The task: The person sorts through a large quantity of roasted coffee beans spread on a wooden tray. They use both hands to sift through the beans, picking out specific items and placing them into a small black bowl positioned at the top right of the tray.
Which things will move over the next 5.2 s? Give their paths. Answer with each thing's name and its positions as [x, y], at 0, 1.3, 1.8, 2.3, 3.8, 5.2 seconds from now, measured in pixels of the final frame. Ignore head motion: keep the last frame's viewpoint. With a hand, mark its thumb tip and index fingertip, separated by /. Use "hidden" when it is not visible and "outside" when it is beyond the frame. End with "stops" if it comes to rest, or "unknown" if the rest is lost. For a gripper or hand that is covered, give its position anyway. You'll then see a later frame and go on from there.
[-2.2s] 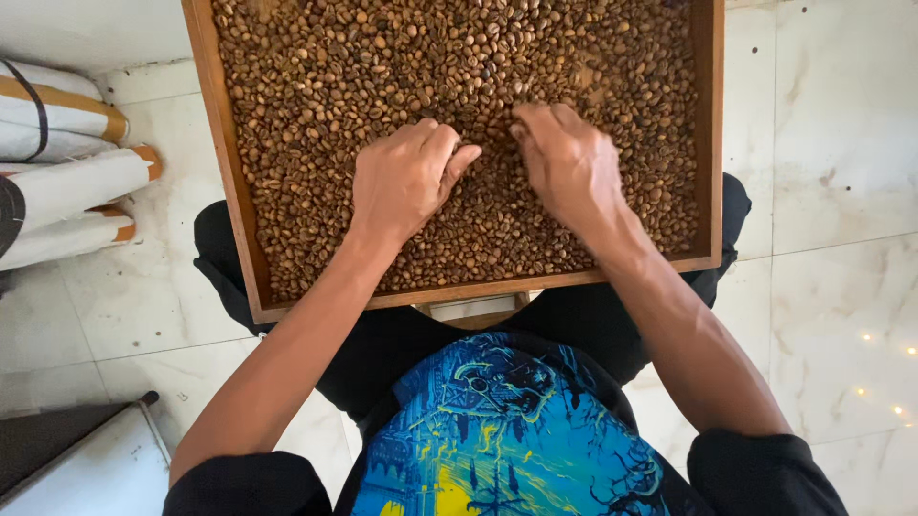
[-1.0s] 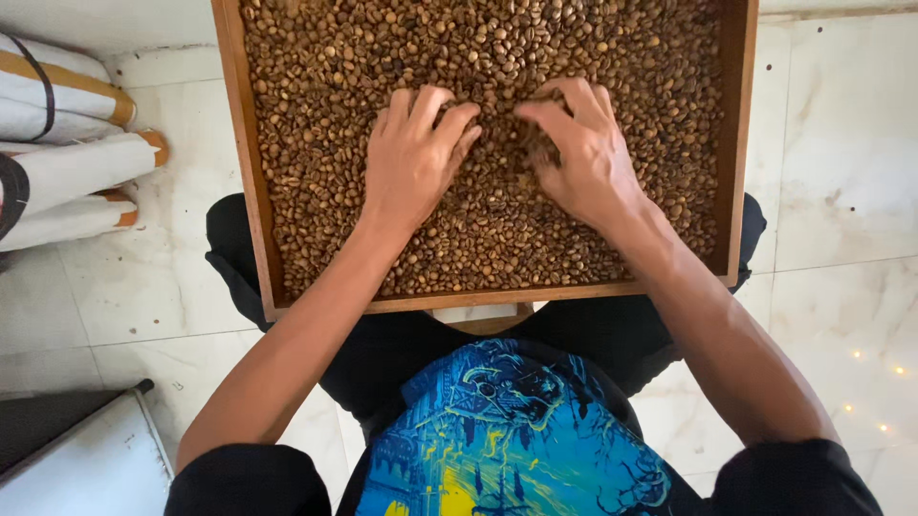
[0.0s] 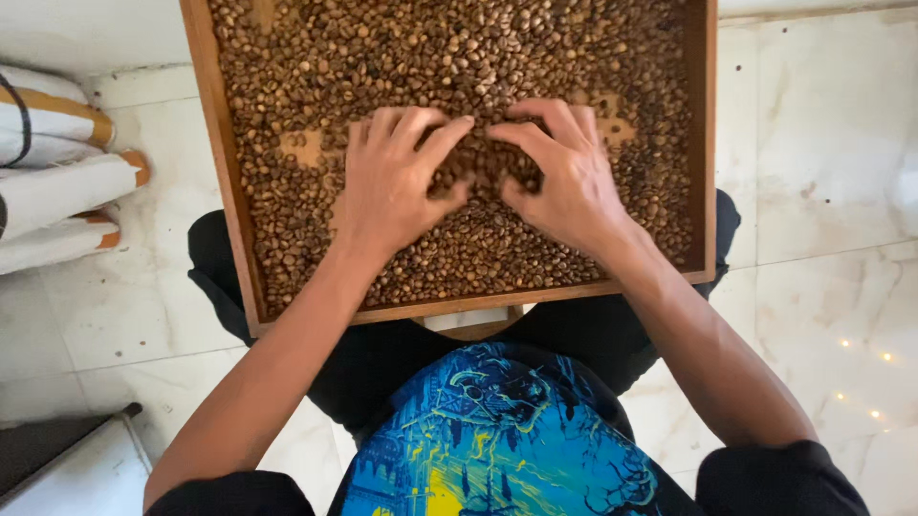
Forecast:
roasted coffee beans: [462, 129] [460, 150] [456, 134] [459, 136] [482, 23] [430, 94]
left hand: [463, 177]/[464, 121] [473, 209]/[455, 135] [462, 212]/[447, 196] [436, 208]/[434, 205] [504, 108]/[505, 106] [392, 149]/[391, 135]
right hand: [513, 174]/[495, 128] [495, 183]/[494, 131] [528, 187]/[523, 179] [506, 209]/[510, 201] [545, 110]/[545, 101] [444, 157]/[446, 146]

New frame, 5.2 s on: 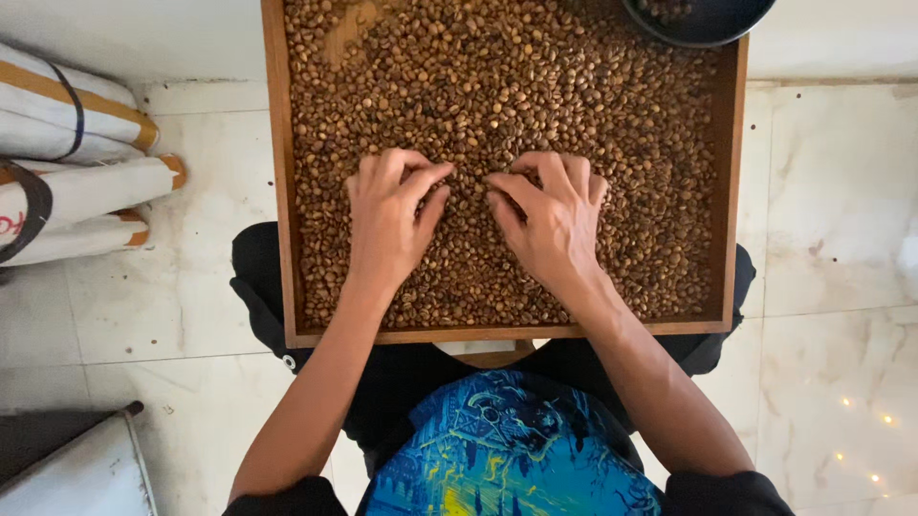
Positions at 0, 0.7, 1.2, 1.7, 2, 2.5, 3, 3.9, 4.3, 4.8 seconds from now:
roasted coffee beans: [495, 143] [495, 138] [511, 116] [515, 112] [515, 112] [527, 125] [496, 177] [495, 180] [503, 187] [492, 189]
left hand: [446, 185]/[446, 171] [430, 191]/[435, 184] [497, 130]/[492, 114] [594, 104]/[591, 89] outside [482, 180]/[480, 152] [422, 207]/[448, 174] [399, 247]/[390, 230] [400, 239]/[401, 246] [438, 274]/[439, 269]
right hand: [493, 195]/[494, 186] [502, 196]/[507, 195] [560, 162]/[568, 158] [606, 98]/[607, 90] [710, 19]/outside [539, 183]/[542, 154] [488, 220]/[484, 190] [507, 236]/[506, 208] [533, 242]/[527, 223] [470, 296]/[467, 295]

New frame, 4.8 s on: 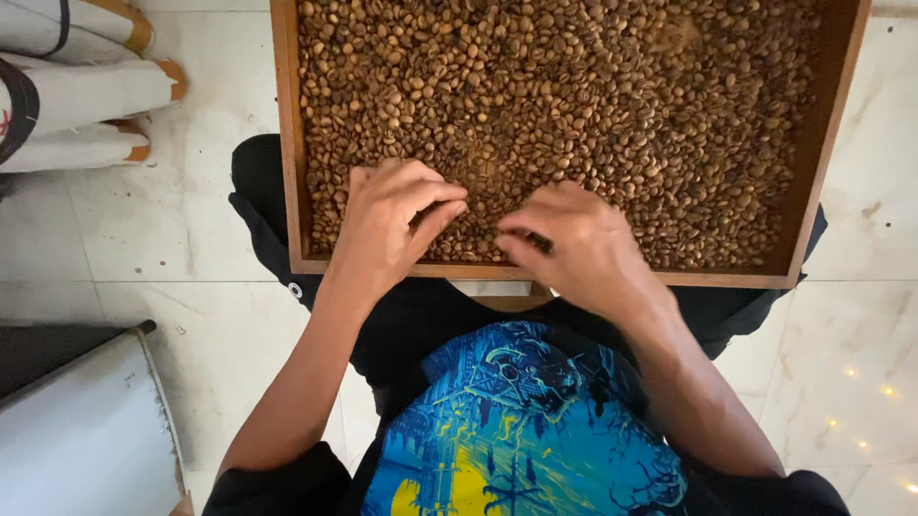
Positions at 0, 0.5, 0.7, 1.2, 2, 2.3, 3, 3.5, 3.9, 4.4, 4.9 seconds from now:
roasted coffee beans: [545, 93] [521, 93] [518, 89] [512, 88] [556, 26] [556, 26] [585, 31] [573, 73] [575, 67] [575, 55] [561, 38]
left hand: [465, 203]/[466, 198] [438, 201]/[446, 199] [435, 200]/[444, 195] [432, 201]/[440, 195] [520, 159]/[527, 151] outside [588, 66]/[589, 21] [619, 167]/[620, 79] [624, 95]/[617, 11] [663, 122]/[651, 4] [717, 171]/[721, 114]
right hand: [500, 233]/[497, 232] [476, 228]/[488, 234] [500, 220]/[496, 224] [490, 219]/[486, 221] [530, 173]/[521, 164] outside [666, 107]/[698, 63] [628, 123]/[632, 71] [628, 170]/[648, 113] [640, 171]/[719, 101] [790, 221]/[801, 175]

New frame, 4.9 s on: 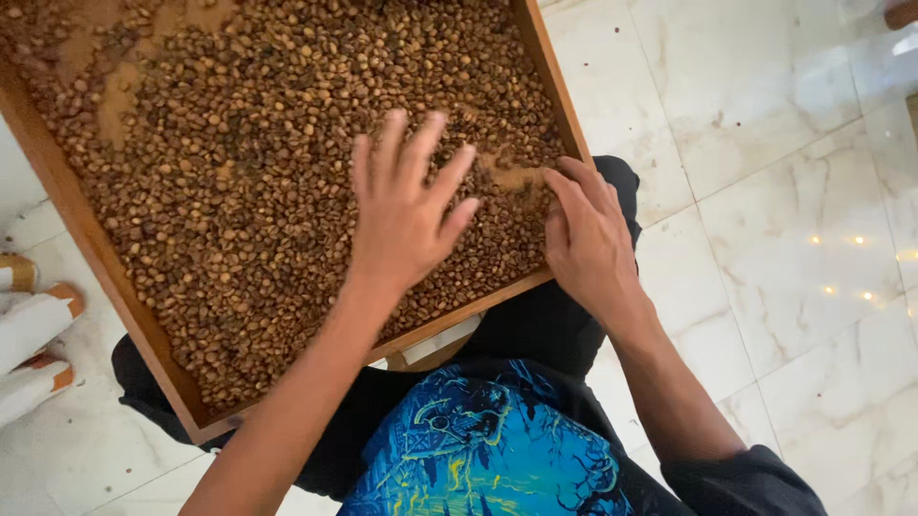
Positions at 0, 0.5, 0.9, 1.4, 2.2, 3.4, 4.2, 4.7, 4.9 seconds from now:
roasted coffee beans: [294, 165] [319, 156] [300, 171] [307, 167] [288, 171] [297, 142] [286, 161] stops
left hand: [478, 198]/[466, 150] [526, 224]/[514, 175] [454, 207]/[441, 188] [349, 215]/[334, 176] [404, 170]/[403, 166] [497, 142]/[506, 143] [521, 117]/[534, 115] outside outside
right hand: [559, 205]/[545, 169] [535, 215]/[540, 181] [460, 201]/[450, 166] [369, 242]/[359, 189] [507, 161]/[482, 134] [517, 185]/[512, 171] [533, 143]/[531, 129] outside outside

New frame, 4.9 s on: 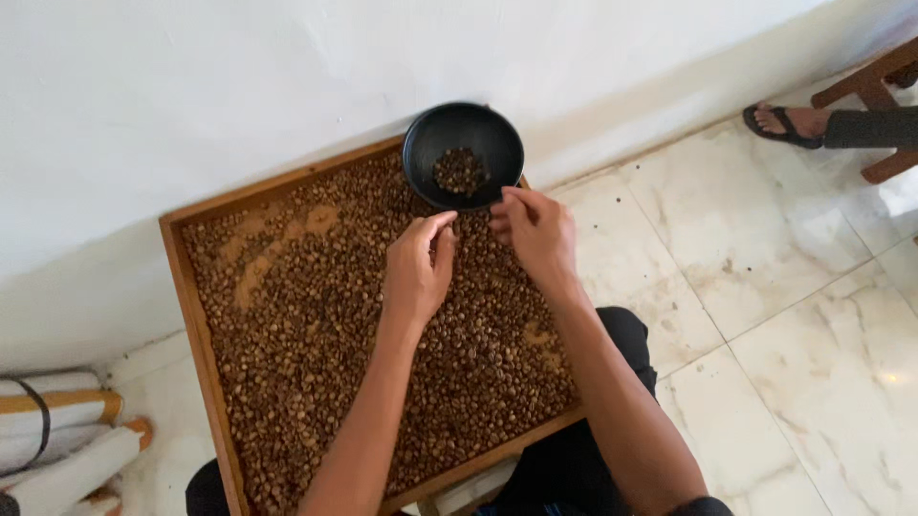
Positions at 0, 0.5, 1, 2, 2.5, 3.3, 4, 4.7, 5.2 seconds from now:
roasted coffee beans: [370, 327] [375, 326] [371, 323] [376, 316] [379, 317] [388, 312] [378, 327] [389, 347] [389, 362]
left hand: [445, 226]/[455, 210] [422, 324]/[430, 313] [484, 328]/[498, 319] [498, 322]/[512, 316] [507, 352]/[502, 344] [538, 345]/[548, 319] [441, 346]/[450, 336] [419, 390]/[430, 383] [438, 441]/[433, 431]
right hand: [510, 198]/[501, 193] [436, 383]/[430, 346] [551, 356]/[537, 332] [558, 304]/[557, 297] [564, 351]/[553, 342] [572, 329]/[550, 313] [538, 345]/[524, 333] [494, 378]/[490, 370] [462, 400]/[462, 399]

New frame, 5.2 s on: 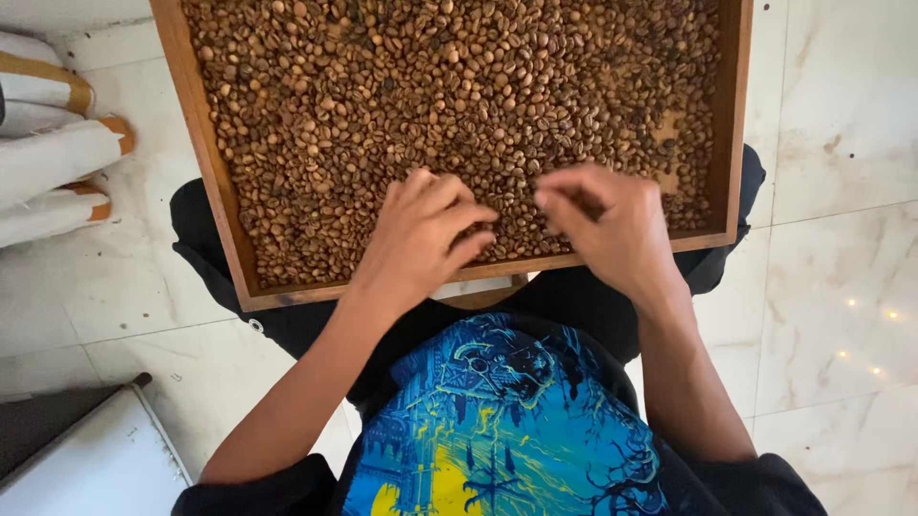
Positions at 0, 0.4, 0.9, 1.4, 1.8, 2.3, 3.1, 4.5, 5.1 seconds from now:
roasted coffee beans: [462, 103] [465, 105] [466, 105] [463, 99] [453, 27] stops
left hand: [495, 233]/[487, 219] [509, 228]/[492, 219] [523, 218]/[500, 219] [506, 211]/[507, 206] [503, 195]/[514, 189] outside outside [458, 92]/[479, 67] [497, 45]/[522, 30]
right hand: [544, 192]/[541, 191] [538, 239]/[527, 222] [565, 237]/[551, 225] [554, 232]/[540, 226] [545, 213]/[539, 208] outside outside [539, 119]/[544, 72] [627, 112]/[630, 68]

